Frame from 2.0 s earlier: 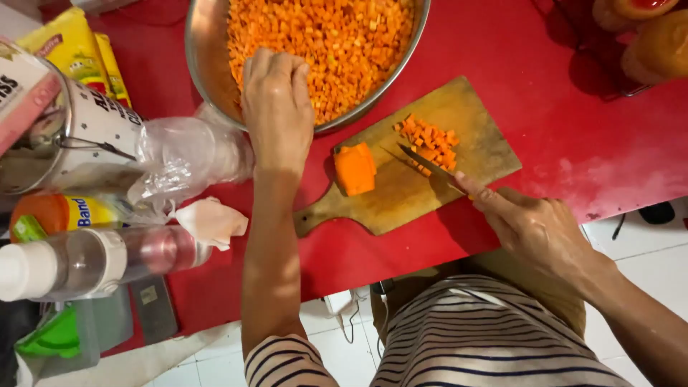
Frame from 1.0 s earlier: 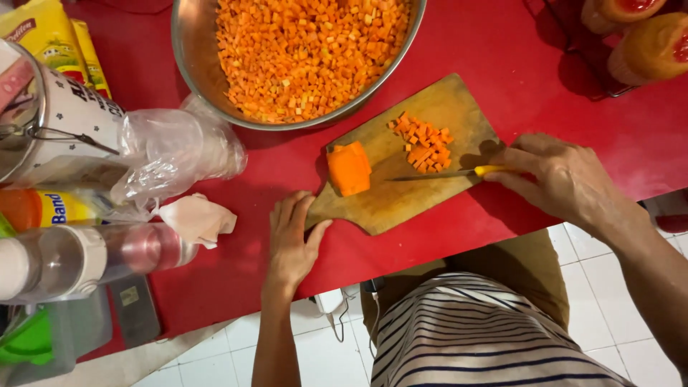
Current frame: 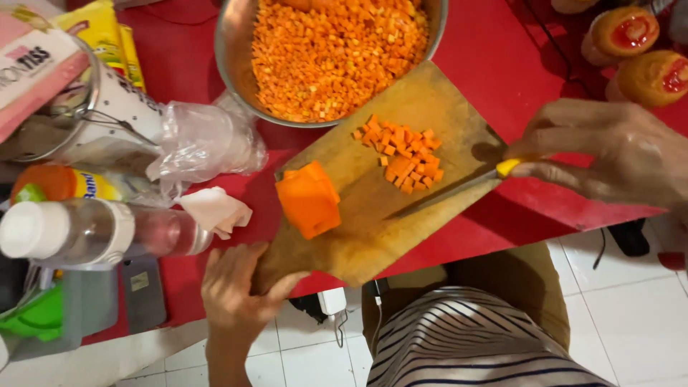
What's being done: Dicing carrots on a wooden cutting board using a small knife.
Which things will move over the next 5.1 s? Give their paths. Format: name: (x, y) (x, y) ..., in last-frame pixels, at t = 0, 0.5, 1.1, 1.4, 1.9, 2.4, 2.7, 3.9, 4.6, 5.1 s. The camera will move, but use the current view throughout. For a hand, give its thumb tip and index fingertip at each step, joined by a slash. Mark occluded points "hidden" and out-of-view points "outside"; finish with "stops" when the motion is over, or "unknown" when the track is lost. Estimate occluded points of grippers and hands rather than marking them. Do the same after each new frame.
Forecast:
small knife with yellow handle: (478, 180) (391, 36) (418, 42) (418, 58) (432, 146) (449, 169) (451, 114) (486, 166) (465, 176) (464, 177)
wooden cutting board: (385, 183) (363, 143) (405, 196) (414, 192) (408, 168) (414, 163) stops
stack of carrot slices: (308, 200) (281, 158) (328, 204) (352, 195) (354, 174) (355, 170) (357, 173) (366, 172) (357, 167) (357, 167)
left hand: (307, 278)/(264, 251) (283, 235)/(242, 210) (320, 271)/(286, 246) (343, 253)/(313, 228) (342, 220)/(315, 196) (362, 193)/(353, 159) (369, 189)/(357, 163) (392, 177)/(372, 145) (452, 160)/(450, 143) (446, 162)/(452, 138)
right hand: (523, 182)/(502, 158) (420, 27)/(424, 12) (450, 45)/(461, 30) (448, 62)/(463, 42) (463, 148)/(470, 137) (477, 176)/(484, 162) (484, 127)/(487, 119) (511, 190)/(519, 180) (505, 237)/(483, 181) (519, 242)/(480, 182)

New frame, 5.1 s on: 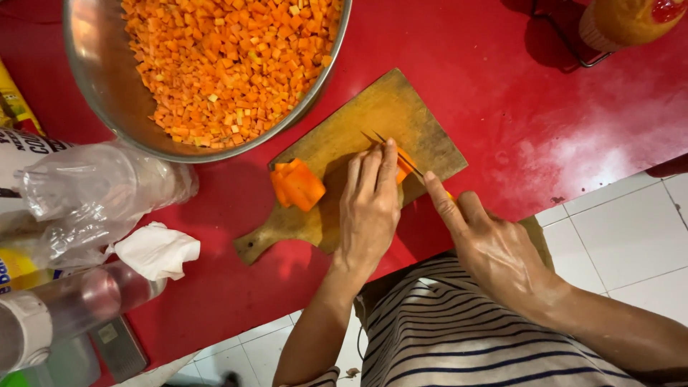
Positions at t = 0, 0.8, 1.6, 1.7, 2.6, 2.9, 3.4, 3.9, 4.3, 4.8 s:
small knife with yellow handle: (417, 172) (414, 169) (411, 171) (411, 172) (410, 168) (409, 171) (408, 175) (401, 176) stops
flat carrot piece: (401, 167) (395, 162) (391, 164) (391, 164) (388, 162) stops
left hand: (388, 168)/(388, 141) (390, 169)/(384, 135) (394, 172)/(378, 133) (393, 171)/(376, 135) (394, 171)/(372, 131) (392, 172)/(371, 133) (385, 172)/(367, 137) stops
right hand: (486, 235)/(434, 179) (468, 224)/(426, 177) (462, 221)/(423, 176) (462, 219)/(422, 177) (441, 206)/(417, 160) (456, 226)/(420, 175) (457, 225)/(417, 181) (447, 225)/(412, 181) (455, 230)/(412, 183) (450, 229)/(410, 186)

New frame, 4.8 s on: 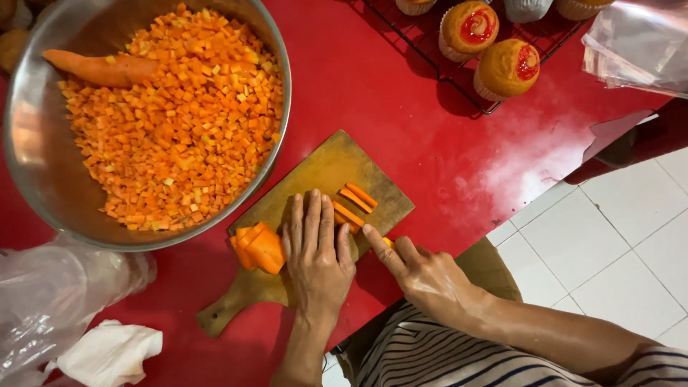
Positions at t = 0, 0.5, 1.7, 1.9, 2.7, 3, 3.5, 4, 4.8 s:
small knife with yellow handle: (360, 227) (368, 220) (366, 227) (363, 227) (393, 191) (394, 194) (373, 216) (369, 216) (361, 218)
left hand: (346, 223)/(325, 195) (346, 224)/(327, 189) (339, 221)/(325, 189) (342, 220)/(325, 189) (340, 228)/(350, 200) (352, 218)/(350, 202) (341, 228)/(334, 220) (345, 226)/(341, 218) (341, 233)/(338, 223)
right hand: (416, 263)/(372, 231) (399, 248)/(376, 225) (414, 259)/(375, 229) (408, 256)/(370, 228) (432, 224)/(406, 198) (433, 225)/(407, 196) (419, 244)/(387, 219) (414, 248)/(380, 217) (408, 251)/(376, 220)

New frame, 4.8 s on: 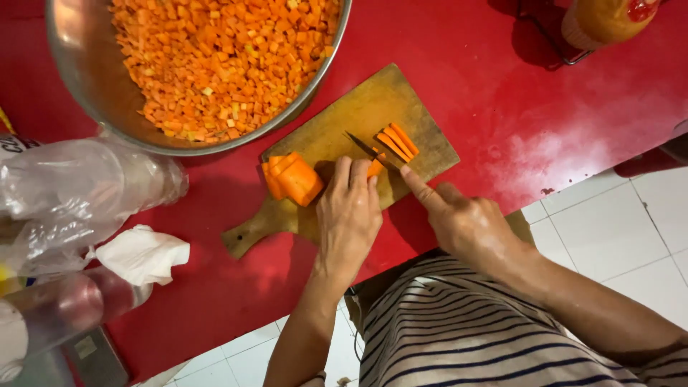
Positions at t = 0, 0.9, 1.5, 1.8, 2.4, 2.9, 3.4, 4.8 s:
small knife with yellow handle: (393, 168) (392, 173) (393, 179) (393, 177) (383, 180) (386, 188) (380, 180) (386, 202)
flat carrot piece: (376, 163) (373, 166) (372, 166) (373, 166) (371, 166) (374, 165) (373, 163) (408, 146)
left hand: (371, 178)/(370, 168) (368, 182)/(368, 173) (377, 176)/(368, 171) (365, 180)/(366, 175) (364, 180)/(365, 176) (356, 187)/(363, 185) (353, 191)/(361, 186) (390, 153)/(404, 144)
right hand: (438, 209)/(410, 172) (431, 215)/(404, 181) (441, 220)/(406, 183) (445, 219)/(406, 180) (434, 222)/(397, 183) (439, 227)/(400, 191) (426, 215)/(397, 182) (426, 228)/(392, 198)

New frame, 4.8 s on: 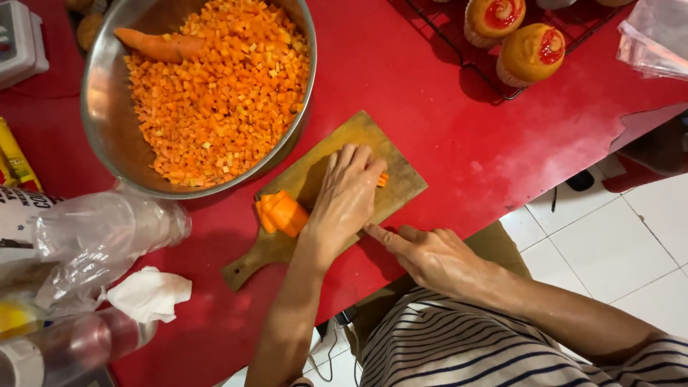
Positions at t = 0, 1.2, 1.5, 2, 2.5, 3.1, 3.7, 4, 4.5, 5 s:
small knife with yellow handle: (363, 229) (390, 184) (383, 180) (380, 186) (377, 188) (377, 195) (367, 192) (367, 190) (367, 189) (370, 196)
flat carrot piece: (382, 178) (352, 173) (351, 177) (353, 184) (356, 182) (360, 179) (354, 182) (350, 188) (352, 185) (353, 180)
left hand: (366, 186)/(378, 177) (351, 185)/(343, 170) (355, 191)/(344, 169) (357, 196)/(348, 182) (353, 193)/(351, 182) (351, 211)/(350, 179) (354, 195)/(349, 186) (355, 197)/(337, 173) (351, 207)/(349, 190) (350, 198)/(350, 192)
right hand: (401, 249)/(368, 225) (420, 216)/(396, 181) (418, 215)/(393, 181) (415, 220)/(388, 187) (422, 222)/(386, 189) (421, 237)/(388, 199) (410, 230)/(377, 194) (410, 230)/(379, 193) (410, 232)/(378, 193) (415, 237)/(380, 197)

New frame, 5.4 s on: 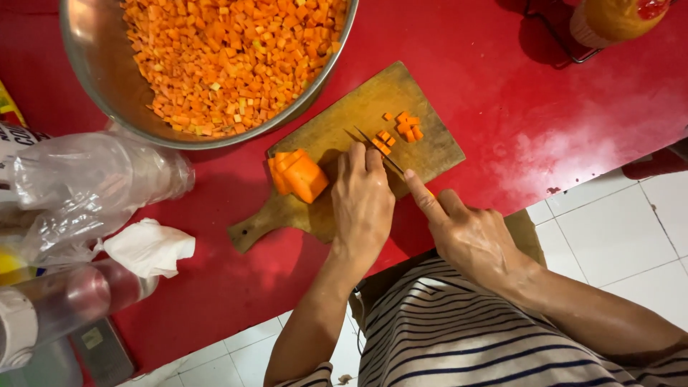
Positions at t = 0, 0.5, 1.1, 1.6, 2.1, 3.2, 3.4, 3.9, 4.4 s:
small knife with yellow handle: (399, 170) (394, 162) (385, 166) (384, 163) (391, 178) (379, 166) (385, 163) (404, 166) (424, 158)
left hand: (376, 172)/(375, 161) (372, 173)/(372, 167) (377, 170)/(371, 155) (370, 169)/(367, 161) (368, 174)/(368, 173) (363, 171)/(370, 172) (365, 169)/(367, 173) (286, 228)/(273, 188) (286, 237)/(273, 200)
right hand: (443, 219)/(411, 174) (439, 206)/(408, 165) (431, 207)/(395, 165) (430, 208)/(395, 164) (442, 222)/(405, 181) (424, 207)/(390, 168) (425, 194)/(398, 166) (432, 180)/(433, 167) (457, 162)/(453, 147)

